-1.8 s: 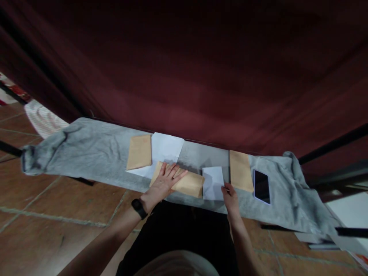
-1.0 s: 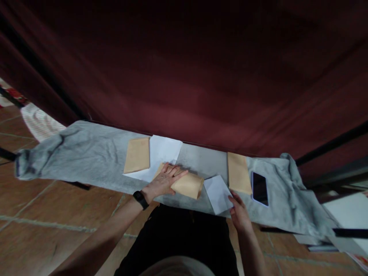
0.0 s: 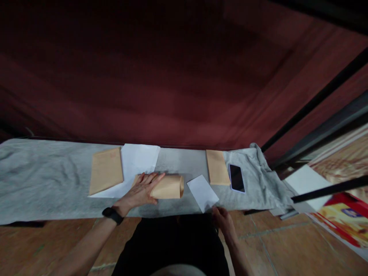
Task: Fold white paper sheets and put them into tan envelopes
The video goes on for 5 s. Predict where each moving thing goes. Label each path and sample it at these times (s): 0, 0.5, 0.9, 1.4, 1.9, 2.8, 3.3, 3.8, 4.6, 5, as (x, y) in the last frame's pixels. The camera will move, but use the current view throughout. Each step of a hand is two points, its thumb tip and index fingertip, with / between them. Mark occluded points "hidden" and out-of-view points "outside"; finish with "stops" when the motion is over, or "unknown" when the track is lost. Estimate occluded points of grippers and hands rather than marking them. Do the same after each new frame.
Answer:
folded white paper: (200, 191) (198, 191) (198, 192) (201, 189) (197, 190) (198, 189) (198, 187) (195, 191) (193, 186) hidden
tan envelope: (162, 186) (163, 188) (163, 187) (163, 188) (162, 189) (164, 189) (165, 189) (166, 189) (173, 191) (176, 189)
left hand: (156, 200)/(163, 175) (157, 202)/(165, 176) (158, 202)/(165, 176) (158, 203)/(164, 177) (158, 205)/(164, 178) (158, 205)/(166, 178) (158, 205)/(168, 179) (159, 204)/(167, 177) (167, 206)/(175, 178) (168, 201)/(176, 177)

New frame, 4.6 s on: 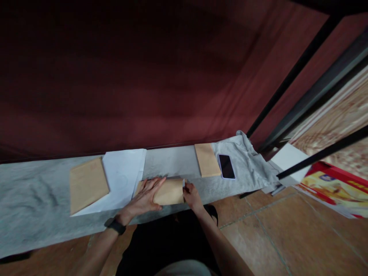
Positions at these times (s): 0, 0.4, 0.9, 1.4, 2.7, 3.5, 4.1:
tan envelope: (164, 192) (167, 189) (166, 180) (172, 175) stops
left hand: (160, 207)/(164, 178) (160, 203)/(165, 177) (172, 196)/(170, 192) (163, 192)/(164, 180) (181, 214)/(181, 196) (180, 213)/(180, 194) (180, 211)/(179, 197)
right hand: (183, 190)/(183, 190) (184, 187)/(184, 186) (183, 187)/(182, 185) (182, 190)/(183, 193) (171, 179)/(167, 171) (164, 175)/(161, 168) (166, 188)/(161, 182)

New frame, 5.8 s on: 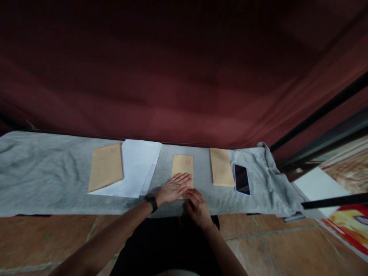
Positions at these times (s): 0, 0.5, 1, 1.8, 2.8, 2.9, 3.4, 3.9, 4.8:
left hand: (187, 190)/(192, 181) (174, 200)/(180, 195) (172, 198)/(178, 194) (178, 217)/(180, 198) (175, 219)/(174, 199) (174, 218)/(173, 198) (193, 191)/(194, 179) (195, 169)/(196, 159) (173, 194)/(172, 182)
right hand: (188, 203)/(183, 196) (188, 201)/(185, 199) (188, 202)/(183, 197) (186, 212)/(182, 200) (186, 212)/(184, 199) (186, 212)/(184, 199) (185, 211)/(182, 199) stops

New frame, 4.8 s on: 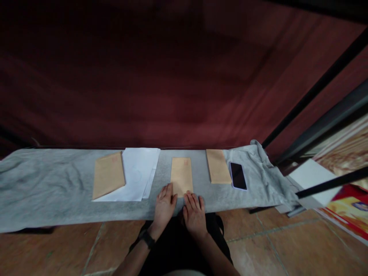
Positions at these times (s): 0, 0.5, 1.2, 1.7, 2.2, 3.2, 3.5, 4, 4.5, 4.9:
left hand: (174, 195)/(172, 184) (186, 190)/(182, 178) (176, 193)/(173, 182) (190, 177)/(189, 169) (193, 176)/(194, 167) (186, 221)/(190, 197) (187, 221)/(187, 200) (186, 220)/(187, 198) (175, 218)/(176, 199) (175, 217)/(177, 199)
right hand: (186, 208)/(184, 196) (189, 196)/(187, 190) (190, 197)/(187, 198) (194, 206)/(187, 196) (195, 205)/(188, 196) (193, 197)/(189, 190) (181, 190)/(178, 182) (183, 182)/(184, 172) (188, 182)/(190, 172) (184, 199)/(183, 187)

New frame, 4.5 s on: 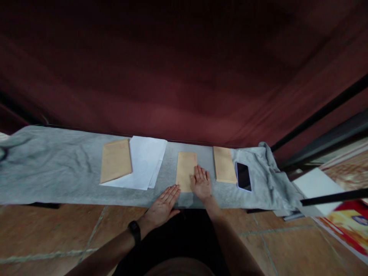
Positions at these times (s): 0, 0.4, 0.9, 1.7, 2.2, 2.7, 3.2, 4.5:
tan envelope: (186, 171) (187, 169) (188, 168) (188, 171) (187, 169) (187, 171) (188, 171) (226, 163)
left hand: (178, 210)/(181, 192) (179, 209)/(182, 192) (190, 191)/(191, 180) (189, 169)/(185, 159) (194, 197)/(195, 182) (183, 202)/(184, 189) unknown
right hand: (193, 177)/(196, 167) (189, 193)/(189, 181) (191, 200)/(191, 188) (190, 200)/(191, 188) (191, 200)/(191, 188) (196, 201)/(198, 189) (201, 199)/(199, 191) (229, 175)/(229, 179)

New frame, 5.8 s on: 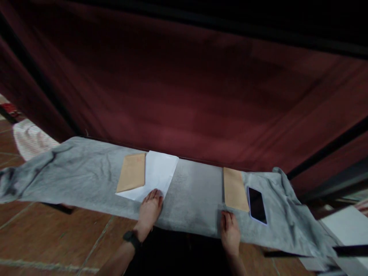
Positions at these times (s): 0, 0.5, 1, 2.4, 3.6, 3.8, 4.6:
white paper sheet: (158, 174) (157, 172) (169, 184) (194, 191) stops
left hand: (159, 198)/(161, 193) (154, 193)/(155, 195) (181, 202)/(184, 202) (189, 207)/(187, 193) (192, 177)/(192, 169) (190, 176)/(187, 168) (188, 175)/(185, 168)
right hand: (223, 218)/(221, 214) (222, 219)/(221, 214) (220, 216)/(218, 211) (201, 206)/(202, 196) (200, 176)/(201, 170) (204, 175)/(208, 170) (201, 204)/(206, 193)

